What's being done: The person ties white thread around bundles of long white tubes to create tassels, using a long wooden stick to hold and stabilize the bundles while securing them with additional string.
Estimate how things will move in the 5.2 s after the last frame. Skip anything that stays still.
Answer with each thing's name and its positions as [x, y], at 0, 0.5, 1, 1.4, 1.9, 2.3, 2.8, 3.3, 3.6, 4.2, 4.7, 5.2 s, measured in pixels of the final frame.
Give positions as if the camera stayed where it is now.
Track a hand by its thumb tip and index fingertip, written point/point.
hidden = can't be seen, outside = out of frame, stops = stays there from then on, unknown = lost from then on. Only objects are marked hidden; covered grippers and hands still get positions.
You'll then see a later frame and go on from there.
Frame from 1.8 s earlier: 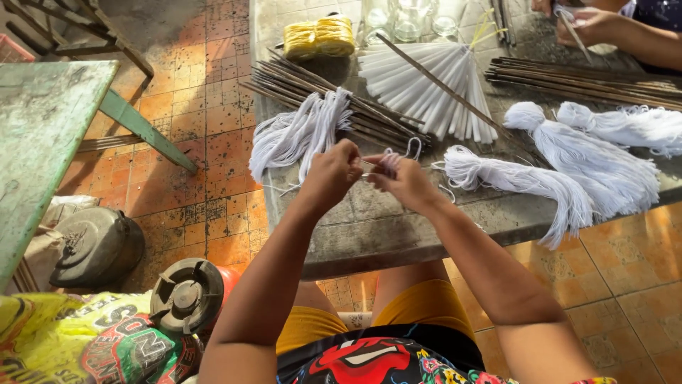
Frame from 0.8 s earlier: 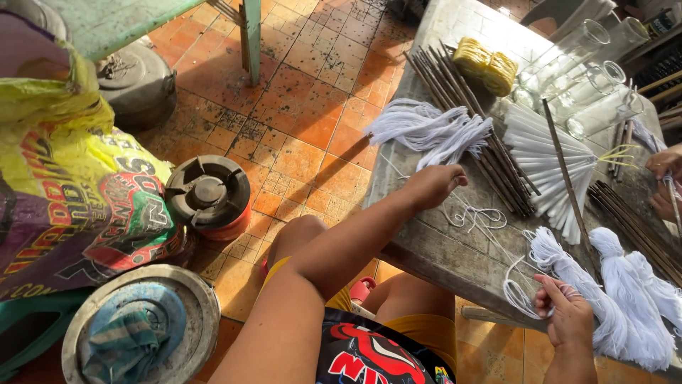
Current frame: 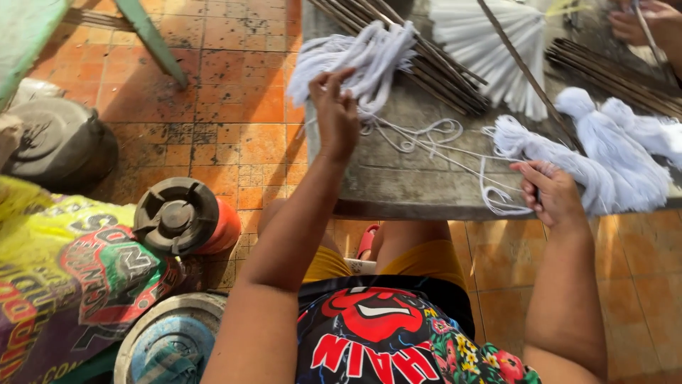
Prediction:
small bunch of looped white strings: [511, 205] [520, 213] [520, 211] [520, 212] [558, 192] [507, 166] [447, 218] [508, 167] [516, 176] [501, 187] [567, 184] [445, 145]
single white string: [458, 158] [481, 163] [478, 160] [470, 166] [470, 135] [432, 134] [435, 163] [478, 153] [480, 150] [477, 158] hidden hidden
single white string: [435, 133] [435, 133] [435, 133] [435, 133] [435, 133] [435, 133] [435, 133] [435, 133] [435, 133] [435, 133] [435, 133] [395, 157]
left hand: [348, 96]/[356, 71] [436, 137]/[433, 134] [412, 128]/[406, 125] [411, 140]/[405, 136] [396, 123]/[394, 128] [485, 161]/[485, 147] [471, 169]/[476, 173] [474, 156]/[479, 153] [475, 154]/[472, 148] [479, 157]/[480, 152] [407, 120]/[409, 109] [426, 122]/[424, 122]
right hand: [521, 166]/[513, 168] [542, 169]/[531, 168] [553, 172]/[551, 177] [543, 170]/[544, 180] [584, 151]/[589, 158] [467, 152]/[470, 148] [457, 167]/[443, 164] [481, 145]/[477, 143] [485, 158]/[485, 155] [520, 172]/[508, 184] [670, 141]/outside [424, 151]/[421, 140]

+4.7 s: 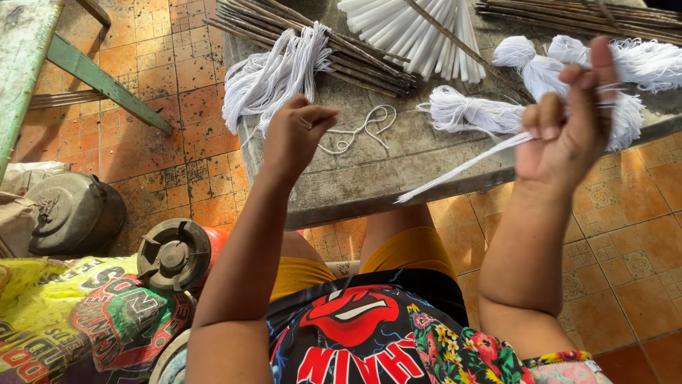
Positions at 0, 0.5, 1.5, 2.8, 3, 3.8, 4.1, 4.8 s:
small bunch of looped white strings: [501, 147] [383, 133] [601, 132] [448, 174] [443, 173] [436, 176] [454, 171] [453, 174]
single white string: [364, 128] [354, 154] [434, 136] [413, 144] [408, 135] [405, 137] [387, 143] [384, 138]
left hand: [334, 121]/[334, 109] [354, 117]/[353, 118] [314, 44]/[323, 31] [380, 158]/[387, 153] [351, 151]/[361, 140] [357, 154]/[359, 159] [294, 144]/[292, 141] [306, 164]/[310, 161]
right hand: [587, 78]/[604, 42] [362, 146]/[360, 134] [593, 100]/[590, 107] [445, 133]/[435, 137] [451, 118]/[442, 121] [434, 119]/[430, 122] [449, 115]/[447, 121] [452, 113]/[449, 120]

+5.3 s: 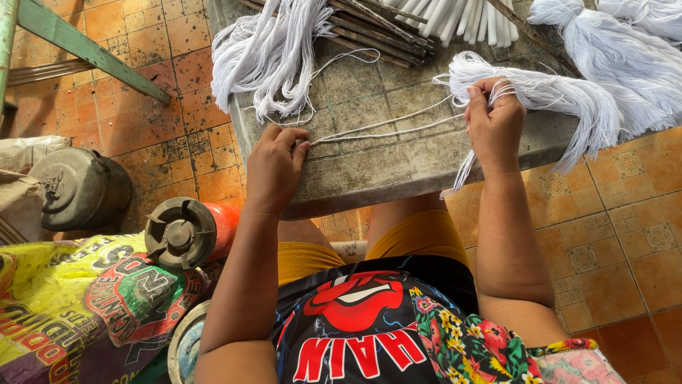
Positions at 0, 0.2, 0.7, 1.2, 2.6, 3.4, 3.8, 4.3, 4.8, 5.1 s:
small bunch of looped white strings: [469, 158] [469, 158] [475, 155] [462, 129] [422, 158] [409, 178] [398, 186] [381, 195] [377, 173] [378, 165]
single white string: [389, 128] [392, 126] [400, 126] [366, 148] [379, 162] [386, 164] [382, 164] hidden hidden hidden
left hand: [307, 143]/[304, 137] [311, 145]/[306, 149] [325, 139]/[320, 143] [304, 132]/[298, 141] [372, 168]/[374, 169] [377, 168]/[380, 164] [366, 157]/[373, 156] [358, 158]/[360, 165] [373, 177]/[374, 177] [359, 170]/[367, 165]
right hand: [474, 87]/[470, 94] [473, 86]/[469, 94] [473, 87]/[466, 94] [414, 133]/[420, 134] [389, 154]/[386, 149] [418, 157]/[413, 162] [418, 168]/[415, 172] [376, 234]/[345, 203] [446, 177]/[373, 103] [464, 139]/[348, 138]

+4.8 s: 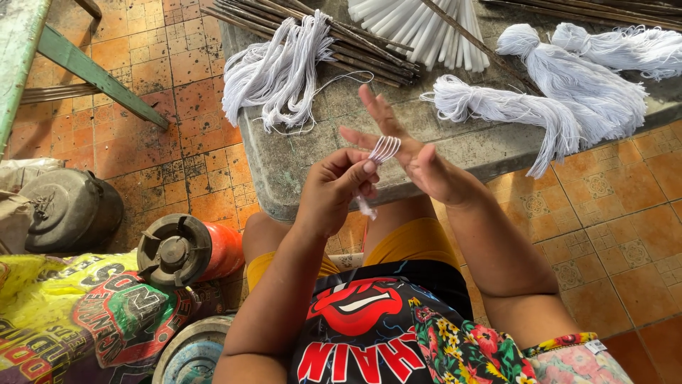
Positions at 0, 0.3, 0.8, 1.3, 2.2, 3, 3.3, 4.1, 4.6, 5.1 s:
small bunch of looped white strings: [377, 158] [377, 155] [373, 157] [372, 157] [375, 153] [446, 134] [469, 126] [450, 170] [383, 199] [410, 180]
single white string: [347, 75] [347, 75] [347, 75] [347, 75] [347, 75] [368, 74] hidden hidden [319, 143] [325, 159]
left hand: [372, 167]/[373, 168] [360, 163]/[366, 160] [352, 162]/[362, 165] [359, 166]/[360, 168] [361, 160]/[364, 166] [364, 86]/[360, 80] [363, 80]/[356, 76] [384, 129]/[376, 118] [353, 203]/[349, 203] [369, 171]/[373, 173]
right hand: [435, 147]/[374, 96] [448, 124]/[352, 130] [389, 151]/[350, 132] [388, 155]/[352, 137] [390, 152]/[351, 136] [506, 90]/[479, 70] [555, 102]/[472, 68] [421, 167]/[440, 120] [359, 203]/[357, 205] [412, 159]/[405, 174]

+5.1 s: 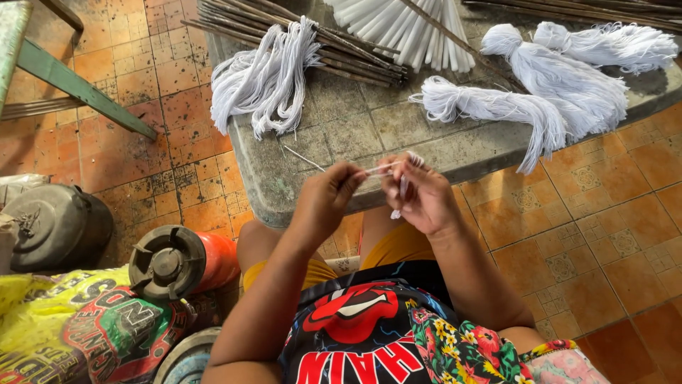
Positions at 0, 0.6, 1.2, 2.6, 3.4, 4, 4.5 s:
small bunch of looped white strings: [404, 183] [430, 170] [432, 175] [400, 169] [392, 199] [412, 182] [398, 198]
single white string: [320, 166] [376, 150] [374, 146] [301, 178] [377, 163] [377, 172] [379, 183]
left hand: [364, 177]/[368, 178] [291, 141]/[290, 141] [311, 148]/[306, 147] [385, 171]/[379, 134] [371, 164]/[369, 162] [372, 174]/[370, 173] [380, 179]/[382, 173]
right hand: [405, 163]/[399, 178] [441, 131]/[430, 125] [443, 133]/[436, 137] [371, 168]/[367, 161] [384, 169]/[385, 169] [388, 178]/[383, 173] [419, 190]/[411, 202]

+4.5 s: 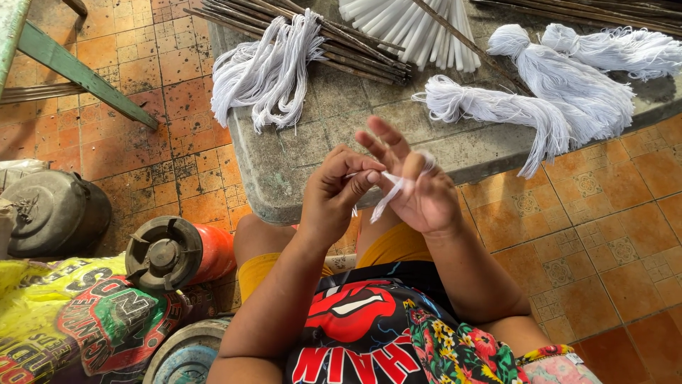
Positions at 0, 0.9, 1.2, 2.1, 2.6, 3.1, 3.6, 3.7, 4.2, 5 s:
small bunch of looped white strings: [394, 190] [484, 306] [480, 197] [389, 162] [416, 152] [426, 144] [427, 146] [426, 147] [426, 149] [435, 145]
single white string: hidden [423, 93] [420, 96] [343, 115] [365, 120] [349, 130] [368, 136] [365, 140] [367, 141] [357, 114]
left hand: [377, 171]/[379, 165] [423, 102]/[424, 87] [412, 91]/[409, 94] [287, 109]/[288, 111] [329, 159]/[328, 153] [414, 126]/[407, 133] [302, 173]/[299, 170] [291, 174]/[292, 168] [300, 187]/[294, 187] [276, 138]/[276, 148]
right hand: [416, 183]/[407, 194] [531, 172]/[511, 122] [479, 98]/[472, 68] [376, 109]/[377, 114] [399, 99]/[401, 102] [415, 84]/[415, 84] [418, 83]/[421, 87] [418, 83]/[420, 88] [417, 82]/[420, 88] [459, 89]/[450, 93]

